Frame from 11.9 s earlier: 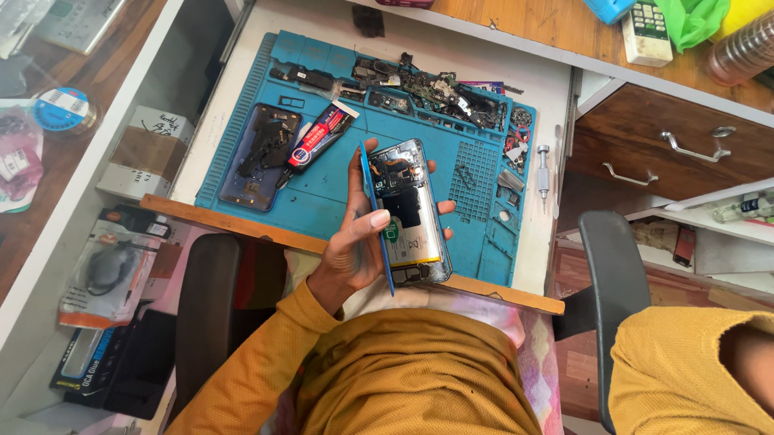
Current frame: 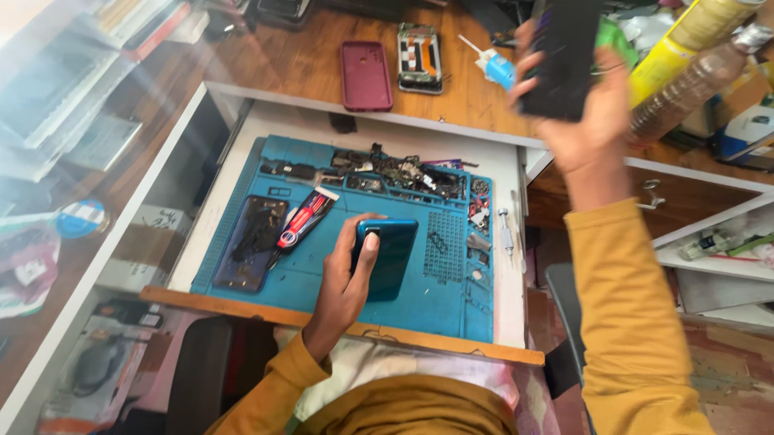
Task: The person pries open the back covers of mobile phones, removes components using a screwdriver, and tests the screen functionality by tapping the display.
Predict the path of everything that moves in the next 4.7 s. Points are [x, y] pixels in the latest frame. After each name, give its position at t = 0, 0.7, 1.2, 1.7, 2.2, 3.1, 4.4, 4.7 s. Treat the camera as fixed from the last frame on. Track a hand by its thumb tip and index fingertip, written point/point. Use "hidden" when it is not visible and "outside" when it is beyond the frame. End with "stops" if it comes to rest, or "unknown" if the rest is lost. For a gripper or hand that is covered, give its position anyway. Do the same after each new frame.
blue smartphone: [386, 257] [389, 264] [394, 262] [407, 273] [394, 265] [374, 243] [386, 236] [357, 242]
black smartphone: [561, 54] [481, 129] [473, 124] [470, 117] [472, 105] stops
small dark pry pick: hidden hidden hidden hidden hidden [472, 240] [464, 249] [450, 262]
left hand: [373, 234]/[379, 222] [406, 263]/[392, 255] [395, 265]/[396, 256] [390, 282]/[400, 270] [386, 280]/[390, 268] [355, 266]/[370, 251] [386, 254]/[376, 213] [354, 244]/[356, 228]
right hand: [602, 52]/[549, 26] [513, 104]/[478, 126] [510, 122]/[464, 129] [530, 119]/[507, 126] [531, 128]/[522, 133] [485, 241]/[480, 227] [422, 272]/[451, 261] [466, 230]/[440, 265]

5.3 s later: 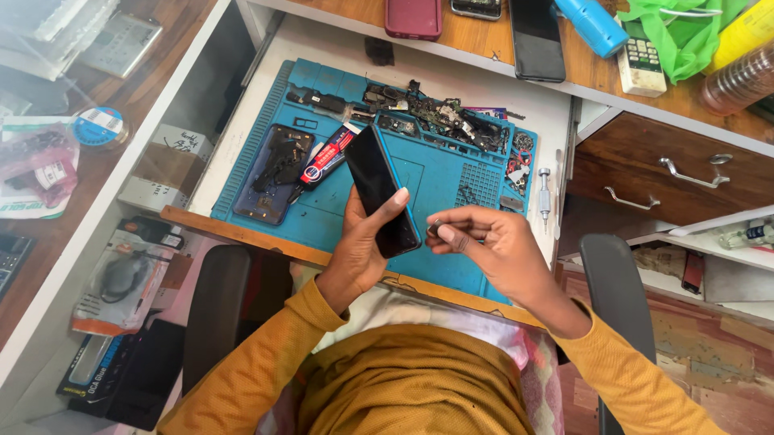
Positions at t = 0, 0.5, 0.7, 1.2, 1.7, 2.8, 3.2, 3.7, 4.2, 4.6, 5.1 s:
blue smartphone: [381, 191] [385, 195] [384, 194] [381, 196] [374, 197] [370, 203] [372, 205] [372, 208] [380, 202] [369, 199] [387, 208]
small dark pry pick: [434, 230] [432, 230] [431, 231] [431, 235] hidden hidden [421, 228] [417, 231] [416, 217] [416, 206] [415, 192]
left hand: [401, 198]/[390, 179] [424, 211]/[391, 170] [422, 211]/[388, 168] [413, 203]/[376, 163] [418, 205]/[372, 166] [393, 199]/[370, 179] [388, 198]/[368, 173] [400, 203]/[365, 177] [420, 201]/[384, 176] [401, 192]/[359, 161] [396, 190]/[379, 174]
right hand: [447, 229]/[433, 218] [441, 239]/[439, 225] [439, 239]/[439, 230] [437, 242]/[436, 236] [430, 244]/[436, 235] [429, 252]/[436, 248] [427, 239]/[431, 220] [419, 234]/[426, 231] [425, 231]/[421, 224] [440, 237]/[441, 226] [429, 199]/[422, 189]

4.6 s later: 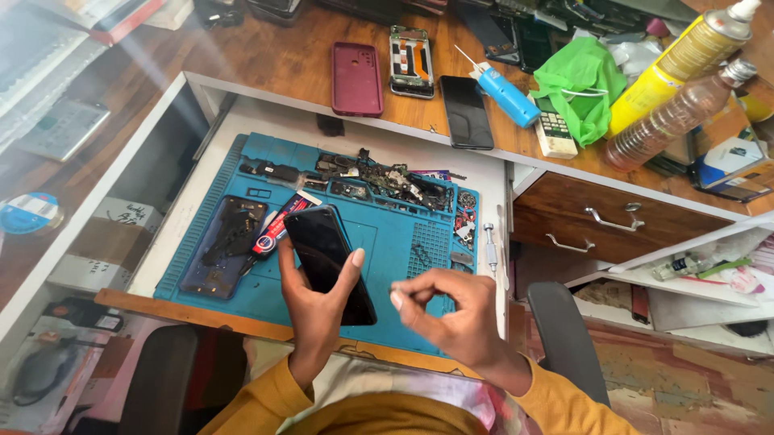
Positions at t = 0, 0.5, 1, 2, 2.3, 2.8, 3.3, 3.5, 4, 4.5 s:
blue smartphone: [329, 263] [347, 270] [347, 271] [355, 269] [358, 271] [352, 266] [355, 272] [354, 271] [354, 276] [363, 276]
small dark pry pick: [373, 267] [372, 254] [376, 257] hidden hidden hidden [404, 261] stops
left hand: [358, 255]/[317, 227] [354, 253]/[338, 238] [363, 259]/[335, 241] [390, 276]/[341, 239] [395, 283]/[344, 245] [384, 286]/[339, 240] [385, 295]/[337, 243] [384, 294]/[337, 242] [380, 293]/[336, 249] [382, 295]/[341, 249]
right hand: [398, 295]/[399, 284] [385, 260]/[379, 250] [382, 268]/[385, 255] [393, 262]/[400, 258] [397, 264]/[405, 258] [415, 262]/[414, 256] [413, 266]/[412, 250] [408, 267]/[410, 251] [408, 271]/[411, 260] [411, 269]/[405, 251]

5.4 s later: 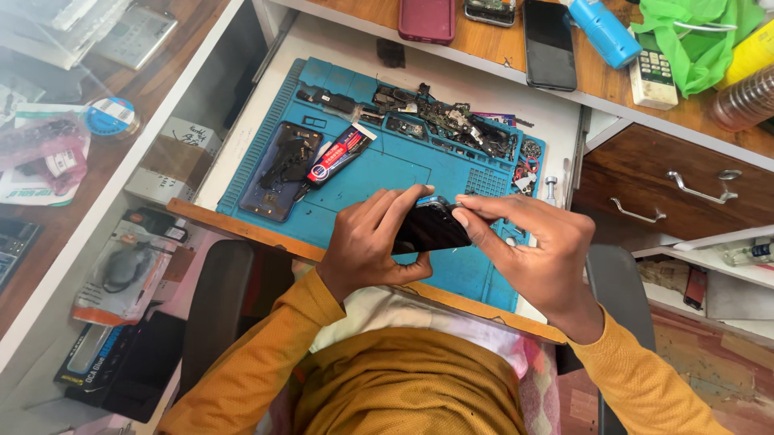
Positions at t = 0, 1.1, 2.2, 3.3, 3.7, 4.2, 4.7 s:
blue smartphone: [423, 227] [431, 235] [401, 222] [394, 223] [401, 220] [416, 202] [379, 200]
left hand: [426, 247]/[427, 185] [426, 254]/[441, 198] [393, 235]/[440, 181] [404, 222]/[431, 190] [405, 216]/[431, 181] [405, 232]/[417, 173] [401, 191]/[337, 166]
right hand: [462, 215]/[466, 198] [468, 237]/[474, 224] [467, 210]/[465, 195] [471, 222]/[452, 202] [460, 209]/[446, 190] [458, 199]/[452, 191] [425, 230]/[424, 203]

